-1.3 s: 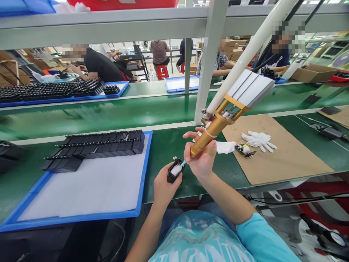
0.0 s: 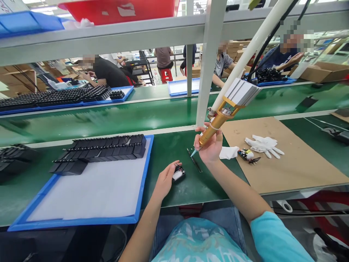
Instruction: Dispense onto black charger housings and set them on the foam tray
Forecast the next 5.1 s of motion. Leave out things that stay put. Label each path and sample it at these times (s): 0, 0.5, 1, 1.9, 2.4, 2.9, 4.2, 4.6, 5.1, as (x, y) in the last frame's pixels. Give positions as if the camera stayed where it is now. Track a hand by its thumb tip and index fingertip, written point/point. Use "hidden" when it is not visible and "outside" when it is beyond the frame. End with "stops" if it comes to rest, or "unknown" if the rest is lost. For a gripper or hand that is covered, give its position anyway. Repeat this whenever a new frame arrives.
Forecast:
gold glue dispenser gun: (221, 118) (226, 120) (226, 120) (226, 118) (227, 119) hidden (228, 120) (229, 115) (227, 111)
black charger housing: (178, 174) (179, 175) (183, 175) (174, 176) (174, 178) (125, 167) (75, 167) (79, 164) (86, 166)
left hand: (173, 166)/(179, 162) (183, 174)/(185, 169) (185, 178)/(186, 164) (166, 170)/(167, 159) (166, 173)/(166, 161) (126, 167)/(127, 155) (85, 165)/(59, 159) (86, 161)/(76, 152) (174, 140)/(176, 135)
right hand: (221, 128)/(205, 125) (226, 130)/(214, 131) (226, 130)/(215, 130) (224, 130)/(214, 126) (225, 129)/(214, 126) unknown

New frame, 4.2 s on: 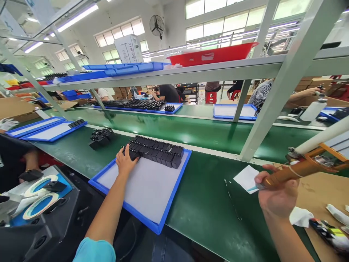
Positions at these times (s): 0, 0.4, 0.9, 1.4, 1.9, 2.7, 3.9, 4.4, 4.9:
gold glue dispenser gun: (305, 167) (306, 161) (299, 153) (304, 152) (303, 153) (298, 151) (295, 150) (296, 155) (286, 160)
black charger housing: (133, 154) (136, 154) (140, 157) stops
black charger housing: outside outside outside outside outside outside outside (287, 147) (241, 139)
left hand: (137, 155)/(127, 145) (140, 153)/(138, 144) (213, 163)/(216, 159) (221, 161)/(221, 158) (229, 182)/(229, 181) (224, 218)/(220, 212) outside (228, 153)/(225, 145) (243, 140)/(239, 136)
right hand: (290, 178)/(284, 167) (269, 168)/(275, 166) (261, 165)/(270, 161) (261, 166)/(270, 162) (260, 165)/(270, 161) (259, 165)/(268, 161) (259, 166)/(266, 161) (267, 167)/(273, 165) (263, 169)/(268, 166)

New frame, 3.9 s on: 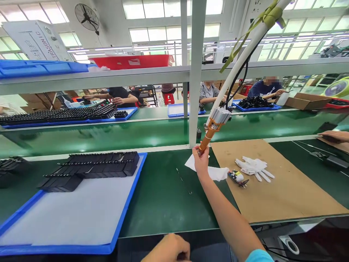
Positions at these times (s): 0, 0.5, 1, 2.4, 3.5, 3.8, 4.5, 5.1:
gold glue dispenser gun: (211, 131) (211, 134) (208, 139) (208, 144) (206, 154) (206, 153) (201, 153) (202, 153)
black charger housing: (199, 135) (190, 133) (185, 133) (161, 206) (167, 204) (167, 205) (171, 201) (171, 200)
left hand: outside (178, 145)/(175, 140) (189, 132)/(187, 130) (167, 207)/(168, 193) (172, 209)/(171, 195) (172, 209)/(171, 195) (177, 206)/(175, 192) (176, 206)/(174, 191)
right hand: (194, 149)/(200, 144) (198, 148)/(202, 145) (196, 150)/(200, 147) (192, 156)/(193, 149) (198, 170)/(186, 164) (199, 169)/(187, 166) (194, 170)/(180, 161) (198, 171)/(184, 160)

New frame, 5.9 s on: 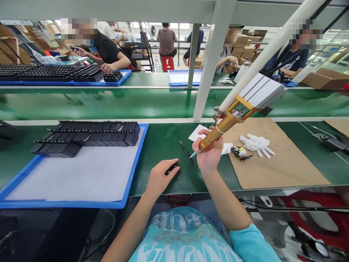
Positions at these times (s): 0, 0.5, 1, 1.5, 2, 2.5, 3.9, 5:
gold glue dispenser gun: (227, 122) (228, 121) (228, 121) (235, 116) (241, 115) (236, 119) (237, 116) (237, 113)
black charger housing: (172, 169) (175, 168) (178, 168) (162, 170) (155, 173) (78, 145) (78, 147) (78, 149)
left hand: (178, 167)/(179, 161) (178, 167)/(179, 161) (180, 170)/(182, 163) (159, 159)/(167, 157) (151, 166)/(156, 158) (86, 146)/(77, 139) (80, 147)/(80, 161) (132, 139)/(135, 134)
right hand: (223, 135)/(211, 131) (222, 135)/(211, 131) (224, 133)/(213, 130) (220, 134)/(221, 127) (219, 134)/(226, 125) (216, 135)/(224, 126) stops

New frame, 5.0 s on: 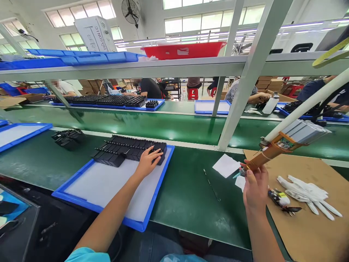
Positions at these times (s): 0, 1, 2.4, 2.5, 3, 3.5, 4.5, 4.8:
gold glue dispenser gun: (272, 150) (269, 148) (268, 159) (267, 161) (266, 162) (257, 165) (256, 167) (255, 167)
black charger housing: (278, 125) (278, 125) (205, 206) (204, 205) (199, 206) (194, 206) (193, 205) (199, 204)
left hand: (160, 158)/(163, 154) (177, 159)/(178, 149) (201, 209)/(197, 186) (202, 208)/(198, 186) (190, 196)/(193, 193) (196, 209)/(192, 196) (197, 209)/(194, 195) (203, 209)/(200, 195)
right hand: (248, 169)/(256, 159) (251, 163)/(265, 156) (245, 175)/(251, 167) (242, 176)/(248, 169) (247, 175)/(243, 161) (249, 183)/(228, 166) (245, 183)/(226, 165) (243, 184)/(225, 166)

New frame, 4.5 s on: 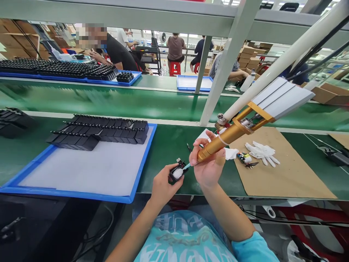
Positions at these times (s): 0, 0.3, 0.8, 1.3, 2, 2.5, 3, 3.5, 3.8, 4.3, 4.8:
gold glue dispenser gun: (233, 132) (233, 132) (233, 132) (232, 126) (237, 124) (238, 124) stops
black charger housing: (177, 173) (182, 172) (183, 171) (174, 170) (177, 169) (179, 169) (163, 170) (159, 171) (118, 152) (97, 142) (96, 145)
left hand: (181, 176)/(178, 165) (186, 176)/(184, 165) (187, 174)/(184, 164) (176, 173)/(173, 162) (181, 169)/(183, 165) (181, 170)/(180, 161) (159, 159)/(166, 155) (152, 162)/(158, 156) (123, 151)/(118, 143) (101, 143)/(92, 132) (67, 141)/(81, 149)
right hand: (223, 147)/(208, 133) (221, 148)/(206, 135) (223, 148)/(205, 136) (227, 138)/(211, 128) (231, 135)/(220, 131) stops

